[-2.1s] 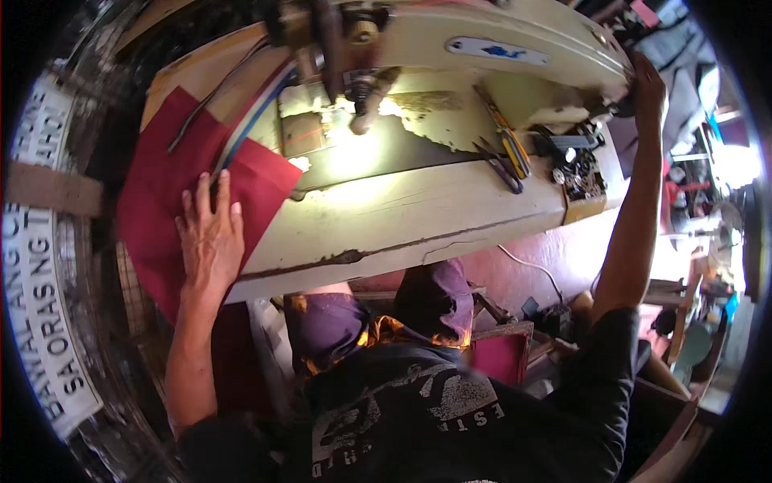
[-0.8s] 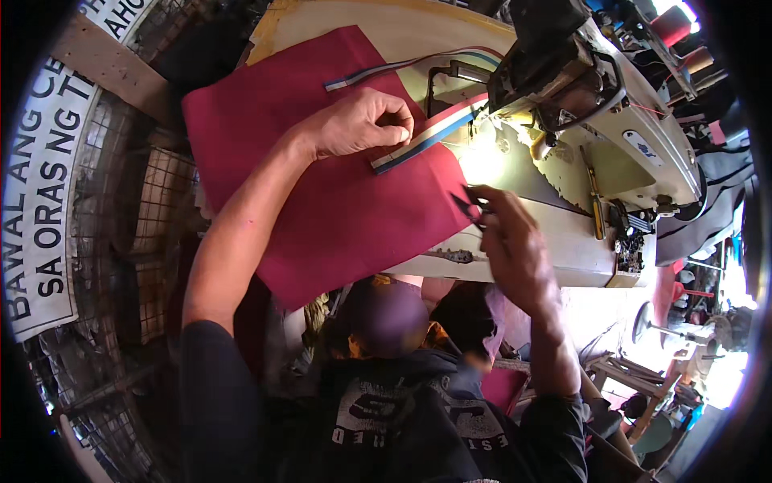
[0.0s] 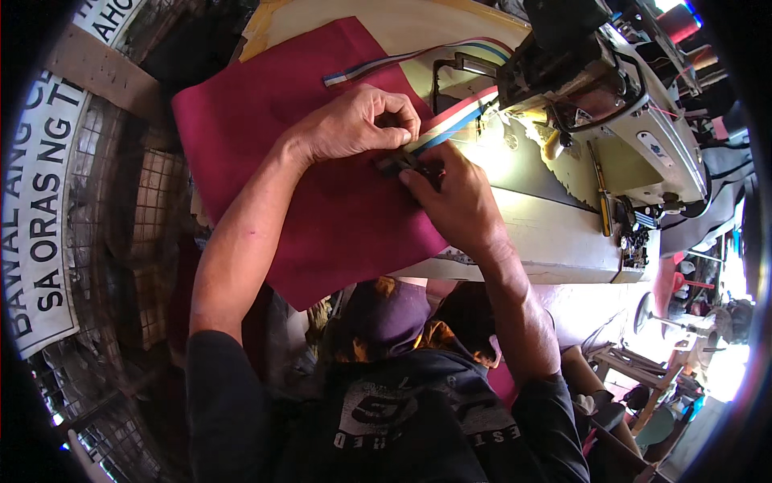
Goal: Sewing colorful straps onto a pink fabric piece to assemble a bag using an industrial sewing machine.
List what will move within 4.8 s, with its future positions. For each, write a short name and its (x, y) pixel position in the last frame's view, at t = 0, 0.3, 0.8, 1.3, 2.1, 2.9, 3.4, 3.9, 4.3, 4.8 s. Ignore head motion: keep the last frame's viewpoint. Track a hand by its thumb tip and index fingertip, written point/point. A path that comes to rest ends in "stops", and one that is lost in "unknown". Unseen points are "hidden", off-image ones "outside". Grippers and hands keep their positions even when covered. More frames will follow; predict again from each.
pink fabric bag with striped straps: (323, 175) (324, 170) (307, 159) (257, 144) (327, 152) (341, 155) (339, 164) (341, 154) (341, 148) (296, 143)
purple thread snips: (417, 167) (457, 177) (515, 195) (402, 161) (564, 204) (568, 216) (568, 216) (568, 216) (566, 208) (569, 215)
left hand: (410, 140)/(412, 141) (402, 79)/(410, 87) (403, 227)/(404, 211) (301, 175)/(292, 152) (462, 193)/(454, 162) (359, 119)/(349, 86) (373, 93)/(353, 57) (319, 68)/(301, 36) (334, 205)/(373, 177) (177, 191)/(179, 170)
right hand: (409, 174)/(428, 164) (429, 172)/(437, 166) (507, 201)/(509, 189) (400, 172)/(412, 165) (561, 199)/(573, 187) (413, 184)/(419, 143) (411, 190)/(420, 145) (512, 203)/(525, 186) (558, 222)/(569, 202) (427, 202)/(419, 157)

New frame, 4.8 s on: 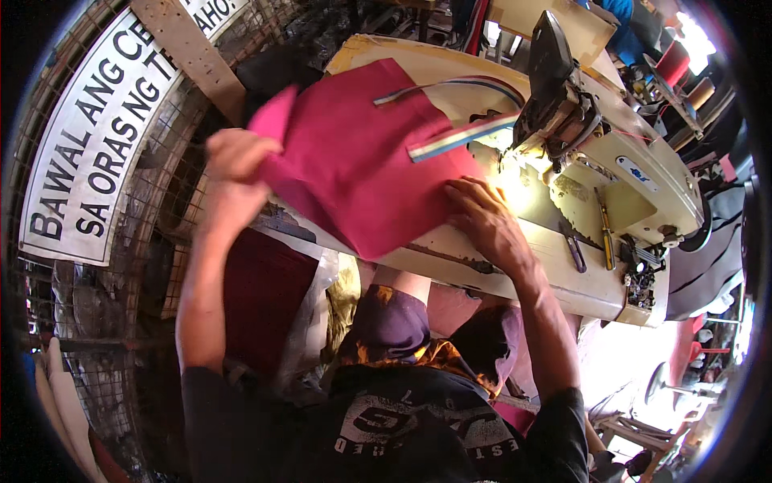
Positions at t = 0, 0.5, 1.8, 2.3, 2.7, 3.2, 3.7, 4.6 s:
pink fabric bag with striped straps: (362, 157) (213, 245) (344, 187) (415, 172) (405, 173) (407, 174) (403, 184) (401, 183)
left hand: (264, 166)/(273, 150) (67, 116)/(73, 97) (304, 61)/(311, 68) (385, 64)/(379, 65) (381, 57)/(371, 58) (379, 59)/(371, 56) (373, 57)/(365, 54) (372, 53)/(362, 51)
right hand: (453, 221)/(451, 184) (402, 360)/(396, 344) (391, 255)/(398, 229) (499, 178)/(501, 145) (481, 222)/(475, 201) (481, 227)/(480, 213) (475, 263)/(487, 220) (472, 252)/(488, 228)

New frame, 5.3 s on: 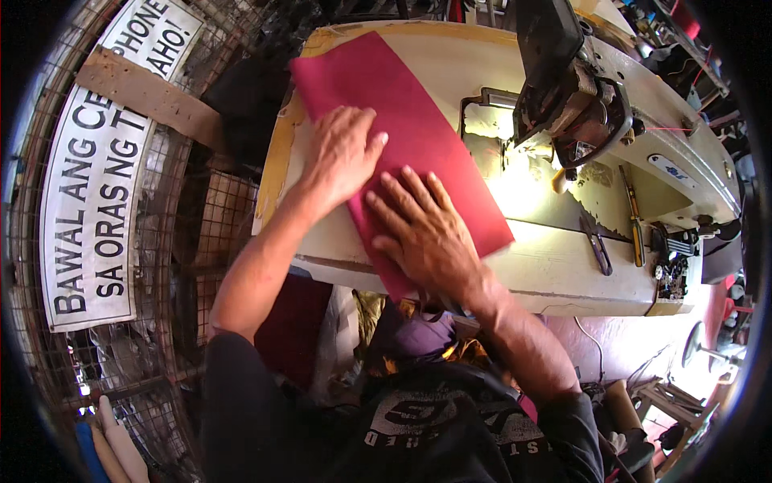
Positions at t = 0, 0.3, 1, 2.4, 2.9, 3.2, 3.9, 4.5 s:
pink fabric bag with striped straps: (404, 157) (402, 126) (403, 126) (401, 139) (404, 136) (400, 141) (398, 171) (381, 183)
left hand: (382, 133)/(370, 113) (388, 129)/(374, 101) (353, 80)/(334, 60) (360, 175)/(338, 135) (339, 113)/(322, 87) (360, 195)/(345, 155) (305, 135)/(287, 119) (490, 191)/(494, 161)
right hand: (379, 241)/(376, 194) (380, 205)/(381, 159) (374, 251)/(360, 214) (390, 280)/(377, 241) (380, 290)/(380, 252) (386, 294)/(382, 255) (430, 335)/(424, 309) (584, 254)/(593, 239)

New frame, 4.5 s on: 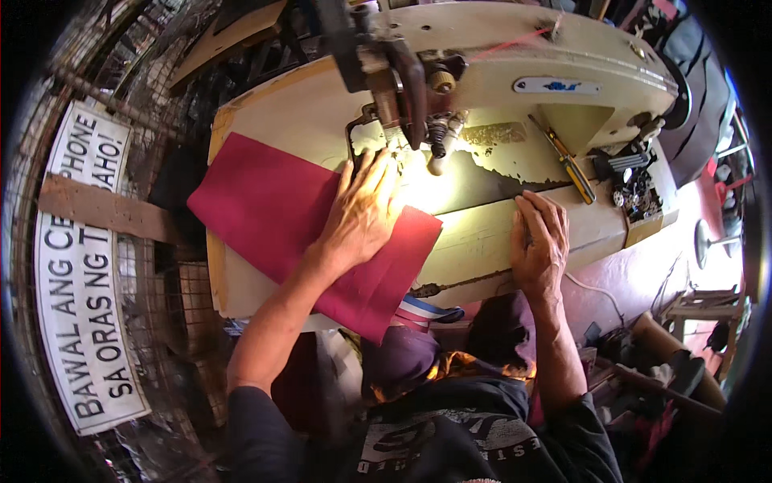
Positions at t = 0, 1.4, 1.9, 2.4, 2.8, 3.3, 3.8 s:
pink fabric bag with striped straps: (308, 229) (299, 268) (154, 150) (260, 258) (285, 272) (310, 253) (313, 257)
purple thread snips: (534, 201) (534, 201) (534, 201) (534, 201) (534, 201) (534, 201) (488, 208)
left hand: (401, 199)/(398, 169) (250, 228)/(261, 190) (60, 225)/(56, 215) (307, 353)/(309, 336) (275, 264)/(263, 244) (266, 231)/(231, 216) (288, 218)/(287, 206)
right hand: (522, 218)/(523, 200) (382, 282)/(375, 273) (106, 39)/(113, 31) (414, 226)/(382, 201) (379, 299)/(369, 270) (447, 250)/(451, 226) (510, 218)/(497, 201)

